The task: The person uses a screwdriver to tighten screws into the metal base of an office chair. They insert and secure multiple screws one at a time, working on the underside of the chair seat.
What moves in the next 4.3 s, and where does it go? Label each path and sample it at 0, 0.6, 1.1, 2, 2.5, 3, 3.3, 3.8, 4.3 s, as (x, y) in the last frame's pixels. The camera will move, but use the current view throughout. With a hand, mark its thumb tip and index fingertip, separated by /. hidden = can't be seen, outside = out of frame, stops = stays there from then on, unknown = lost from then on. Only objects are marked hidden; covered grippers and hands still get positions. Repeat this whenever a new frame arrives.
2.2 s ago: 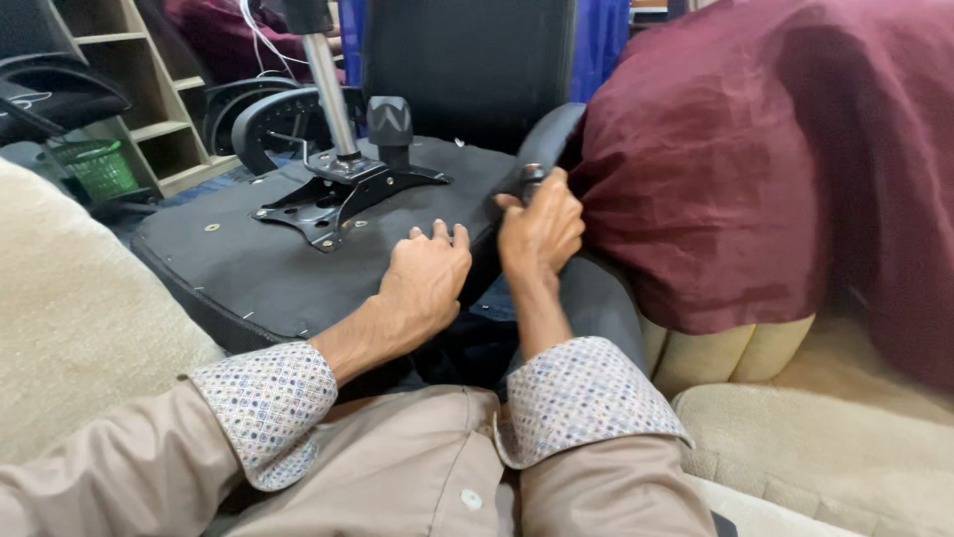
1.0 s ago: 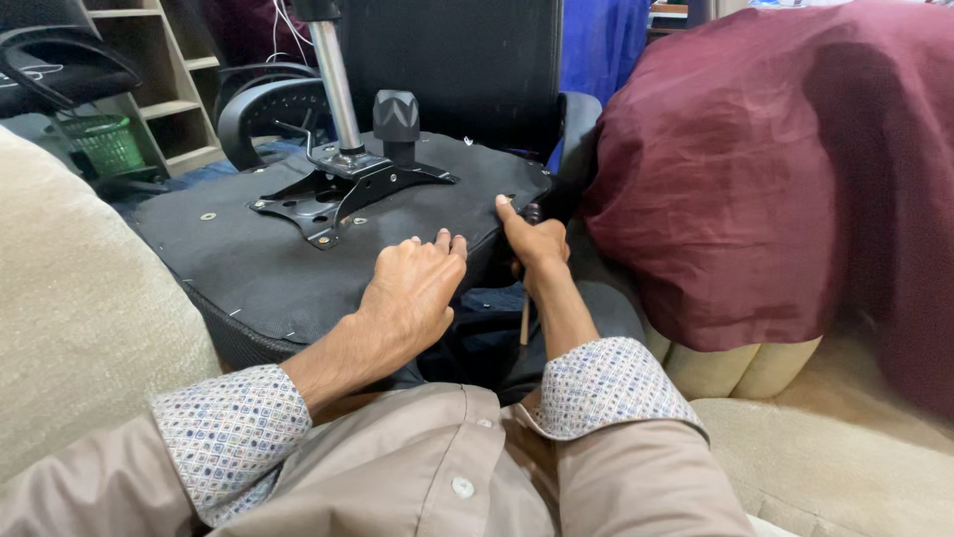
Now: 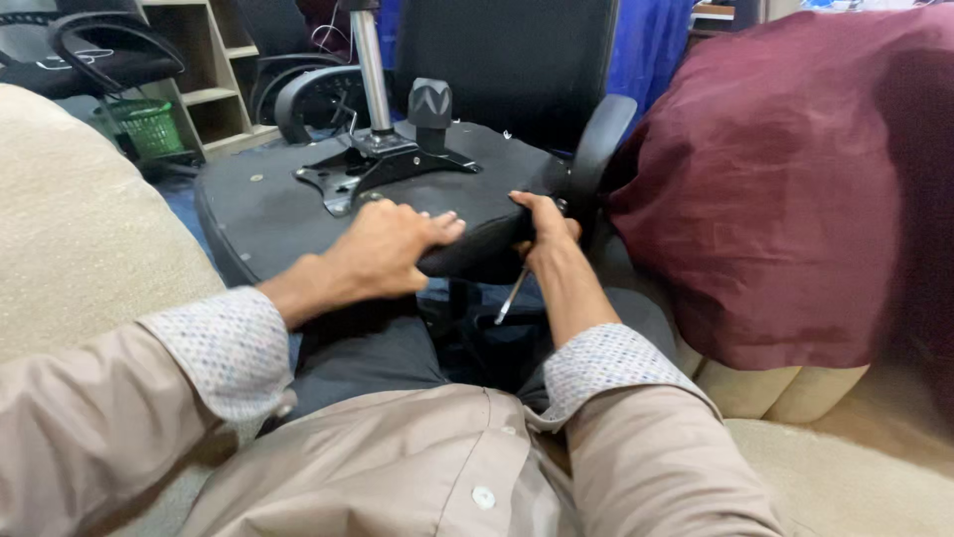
red and black screwdriver: (534, 257) (515, 252) (529, 282) (547, 97) (540, 97) (546, 95) (536, 95) (518, 103) (506, 106)
black office chair seat with metal mechanism: (376, 197) (359, 184) (364, 187) (362, 197) stops
left hand: (419, 269)/(458, 223) (363, 264)/(417, 222) (472, 211)/(472, 188) (493, 203)/(488, 183) (476, 203)/(493, 181) (484, 204)/(495, 183) (498, 199)/(495, 179) (507, 166)/(504, 154) (503, 168)/(500, 162)
right hand: (515, 191)/(535, 211) (490, 193)/(512, 217) (508, 205)/(526, 237) (539, 67)/(565, 46) (532, 67)/(558, 44) (535, 69)/(563, 45) (513, 72)/(547, 44) (505, 70)/(522, 42) (485, 110)/(515, 100)

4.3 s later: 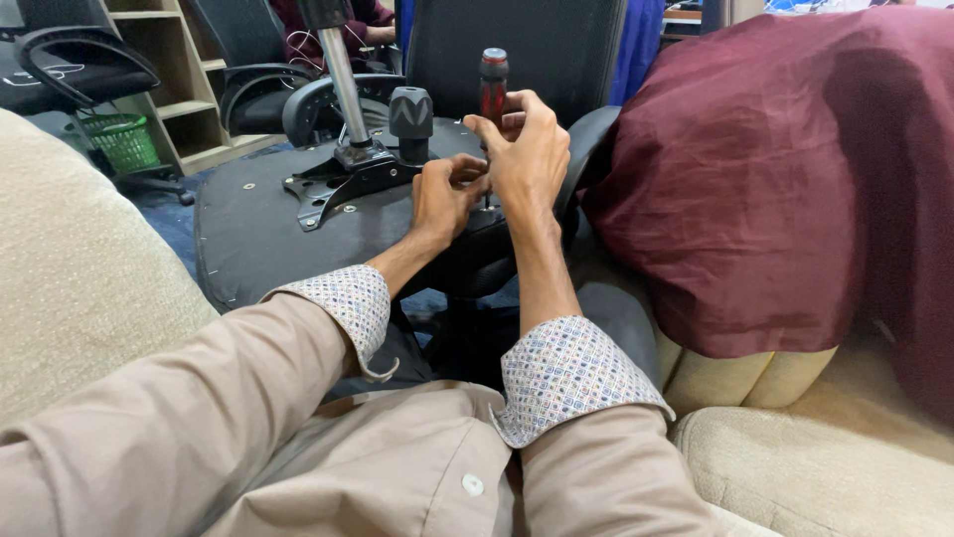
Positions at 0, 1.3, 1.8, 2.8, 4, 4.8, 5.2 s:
right hand: (472, 118)/(501, 108) (467, 127)/(500, 122) (467, 125)/(488, 102) (481, 112)/(499, 73) (479, 118)/(497, 85) (464, 116)/(494, 98) (468, 115)/(485, 78)

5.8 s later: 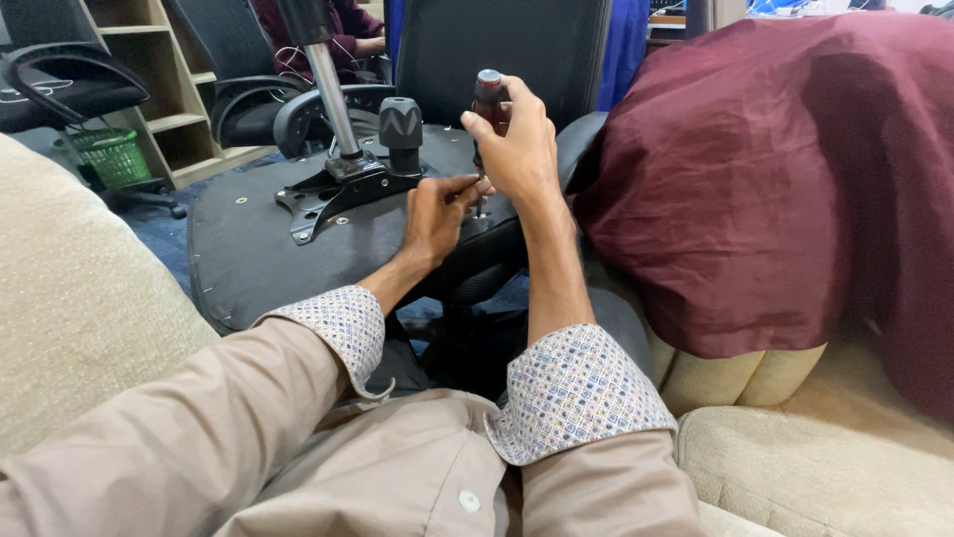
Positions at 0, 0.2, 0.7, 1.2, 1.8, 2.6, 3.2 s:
right hand: (462, 114)/(487, 80) (457, 124)/(495, 105) (462, 124)/(485, 89) (465, 110)/(484, 64) (449, 127)/(492, 101) (450, 126)/(466, 93) (459, 116)/(475, 74)

